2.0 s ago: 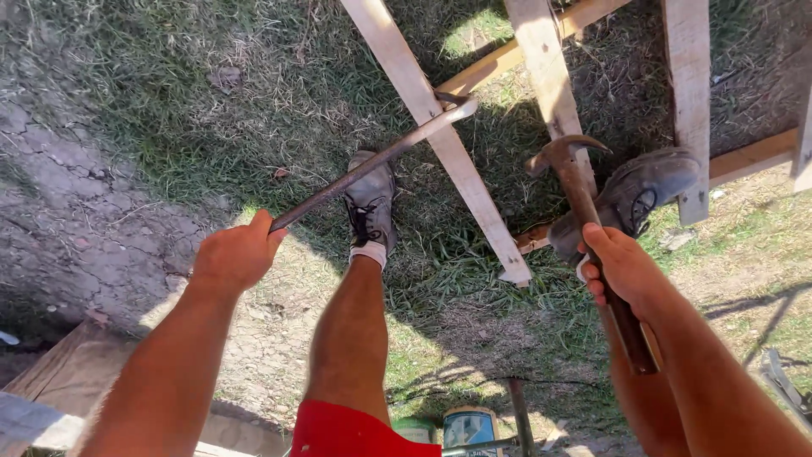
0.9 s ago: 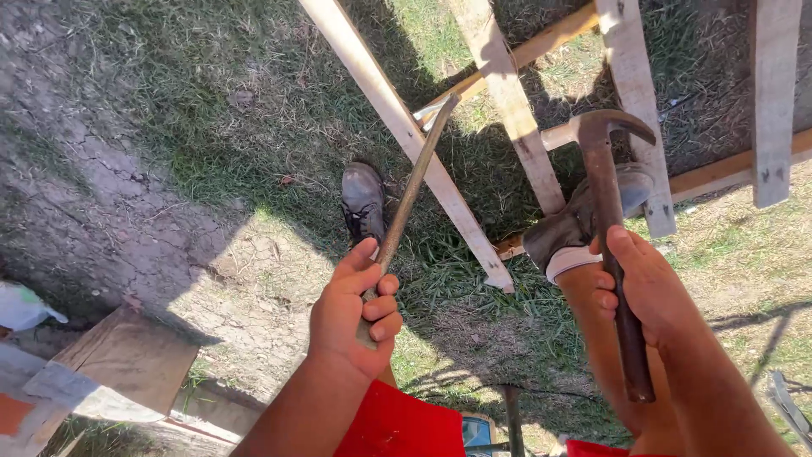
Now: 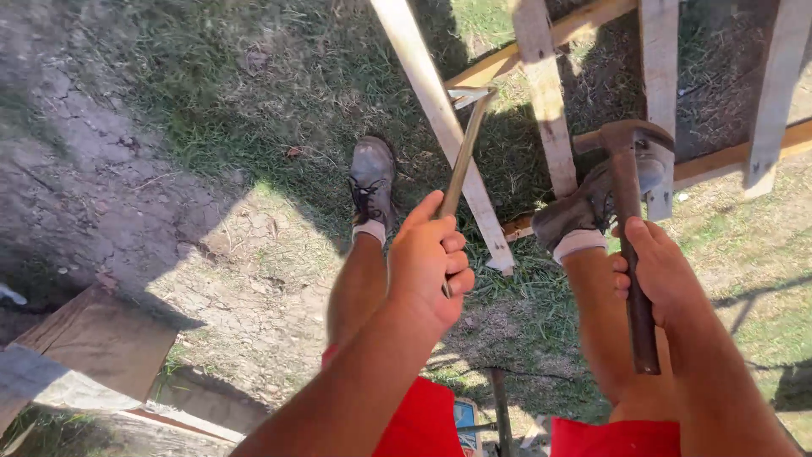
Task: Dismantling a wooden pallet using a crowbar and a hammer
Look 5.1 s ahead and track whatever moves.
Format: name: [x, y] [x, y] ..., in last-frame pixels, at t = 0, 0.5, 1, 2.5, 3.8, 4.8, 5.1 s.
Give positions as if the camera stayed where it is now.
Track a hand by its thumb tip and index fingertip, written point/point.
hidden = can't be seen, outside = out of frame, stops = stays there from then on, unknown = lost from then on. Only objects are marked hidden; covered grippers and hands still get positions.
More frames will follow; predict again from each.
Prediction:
steel crowbar: [455, 188] [418, 183] [426, 185] [411, 191] [528, 207] [397, 347] [486, 383]
claw hammer: [632, 241] [659, 244] [642, 246] [503, 174] [547, 174] [418, 319] [505, 378]
left hand: [450, 222]/[438, 193] [390, 233]/[391, 209] [399, 223]/[420, 226] [388, 226]/[391, 203] [550, 278]/[520, 230] [361, 448]/[370, 441] [289, 265]/[296, 262]
right hand: [634, 217]/[617, 235] [661, 222]/[641, 240] [639, 221]/[624, 242] [479, 163]/[489, 171] [522, 183]/[537, 182] [384, 331]/[407, 308] [479, 387]/[489, 382]

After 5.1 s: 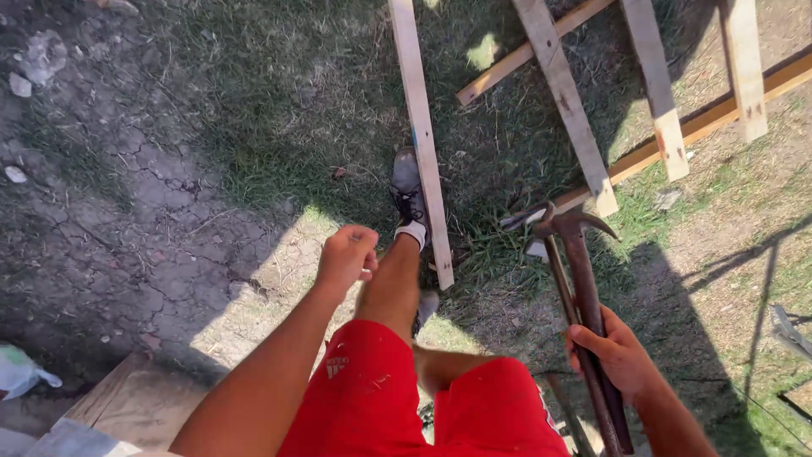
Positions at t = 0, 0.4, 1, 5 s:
steel crowbar: [574, 328] [540, 385] [492, 391] hidden
claw hammer: [591, 317] [551, 376] [500, 372] hidden
pale wooden pallet slat: [417, 108] [417, 108] [437, 143] outside
left hand: [373, 245]/[377, 244] [399, 226]/[386, 216] [411, 132]/[382, 134] [115, 436]/[97, 441]
right hand: [569, 331]/[576, 328] [534, 377]/[540, 373] [489, 376]/[493, 368] unknown

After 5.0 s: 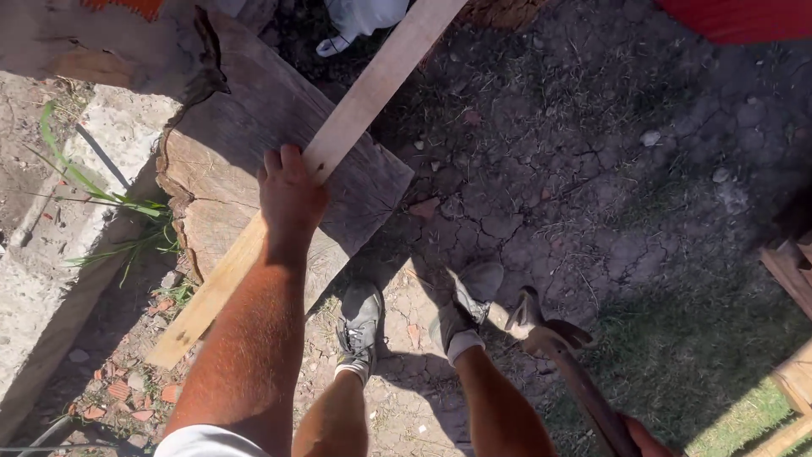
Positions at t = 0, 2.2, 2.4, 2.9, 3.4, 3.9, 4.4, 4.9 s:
steel crowbar: hidden [488, 445] [569, 425] outside outside outside outside outside
left hand: [307, 187]/[295, 159] outside/[463, 447] [564, 449]/[539, 441] outside outside outside outside outside

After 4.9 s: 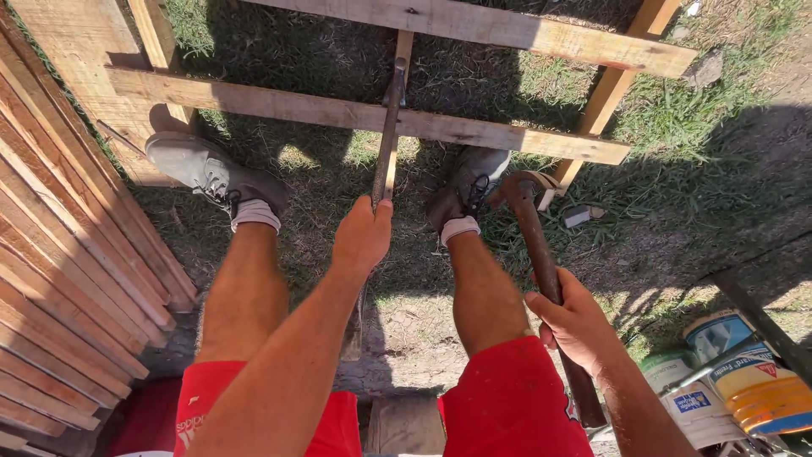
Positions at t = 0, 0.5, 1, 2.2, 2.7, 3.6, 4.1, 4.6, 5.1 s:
steel crowbar: [378, 197] [373, 194] [375, 184] [374, 188] [375, 185] [374, 215] [386, 216] stops
claw hammer: [551, 292] [494, 169] [476, 76] [495, 56] [484, 57] [477, 133] [464, 202] stops
left hand: [382, 200]/[374, 207] [372, 194]/[382, 209] [374, 191]/[384, 215] [373, 189]/[379, 211] [373, 189]/[381, 212] [381, 235]/[391, 227] [376, 255]/[376, 221] [385, 248]/[383, 225] [383, 247]/[389, 235]
right hand: [529, 298]/[532, 285] [490, 160]/[485, 178] [470, 56]/[463, 83] [478, 34]/[471, 54] [468, 34]/[464, 55] [472, 119]/[465, 151] [462, 190]/[463, 220] [461, 188]/[469, 216] [458, 182]/[461, 215]

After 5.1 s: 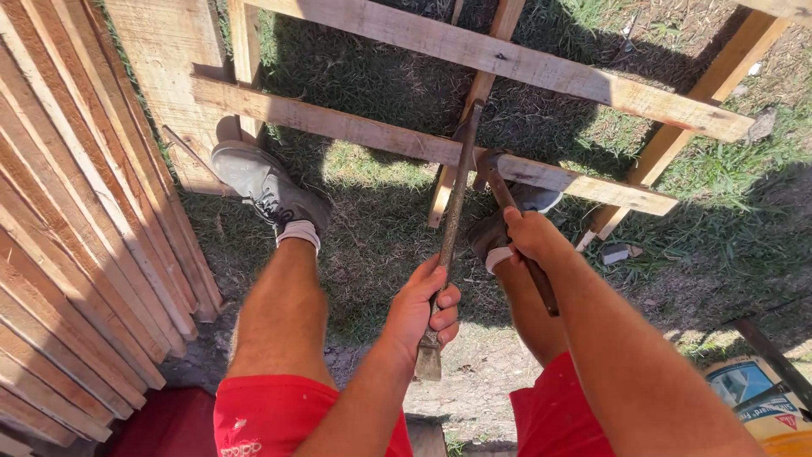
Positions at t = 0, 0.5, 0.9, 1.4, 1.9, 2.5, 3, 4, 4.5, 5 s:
steel crowbar: [450, 239] [431, 239] [419, 241] [442, 238] [453, 248] [449, 250] [456, 247] [456, 250] [440, 253] [441, 251]
claw hammer: [518, 228] [531, 212] [527, 220] [625, 90] [544, 169] [670, 43] [544, 184] [511, 244] [519, 255] [539, 266]
left hand: [443, 272]/[448, 259] [418, 304]/[411, 307] [409, 301]/[398, 309] [442, 285]/[446, 263] [447, 291]/[449, 269] [444, 294]/[449, 274] [451, 292]/[449, 269] [454, 301]/[466, 304] [426, 315]/[425, 314] [434, 300]/[441, 300]
right hand: [510, 210]/[509, 243] [529, 197]/[523, 224] [530, 214]/[521, 239] [631, 69]/[607, 100] [546, 156]/[545, 177] [675, 15]/[652, 46] [535, 171]/[535, 196] [487, 235]/[500, 257] [493, 249]/[508, 262] [522, 259]/[531, 272]

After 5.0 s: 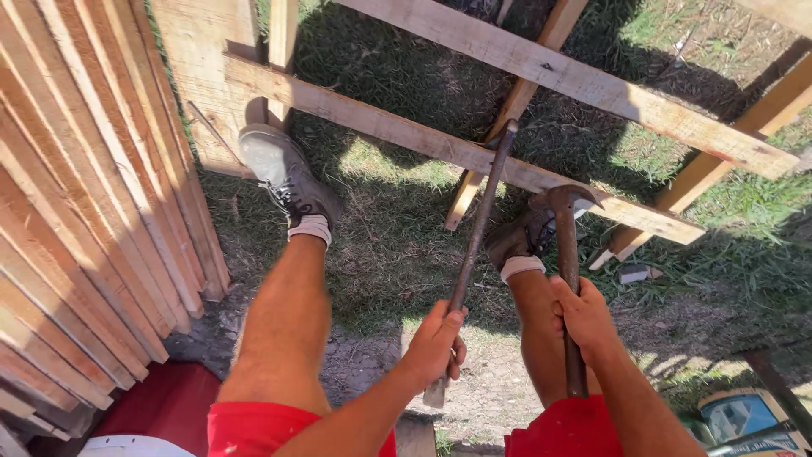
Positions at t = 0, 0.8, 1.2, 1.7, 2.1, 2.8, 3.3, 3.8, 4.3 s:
steel crowbar: [469, 260] [498, 261] [415, 236] [241, 200] [195, 180] [222, 168] [213, 170] [220, 169] [246, 172]
claw hammer: [570, 286] [560, 280] [572, 284] [503, 268] [394, 223] [384, 146] [325, 65] [306, 24] [313, 9]
left hand: [458, 310]/[464, 310] [504, 280]/[517, 302] [386, 287]/[369, 292] [220, 248]/[225, 270] [168, 216]/[183, 242] [206, 212]/[210, 247] [201, 219]/[187, 253] [202, 219]/[186, 256] [220, 223]/[231, 258]
right hand: [553, 277]/[561, 291] [544, 265]/[546, 281] [558, 286]/[561, 303] [486, 261]/[493, 279] [377, 222]/[391, 240] [374, 133]/[380, 166] [310, 48]/[329, 67] outside/[303, 26] outside/[299, 6]

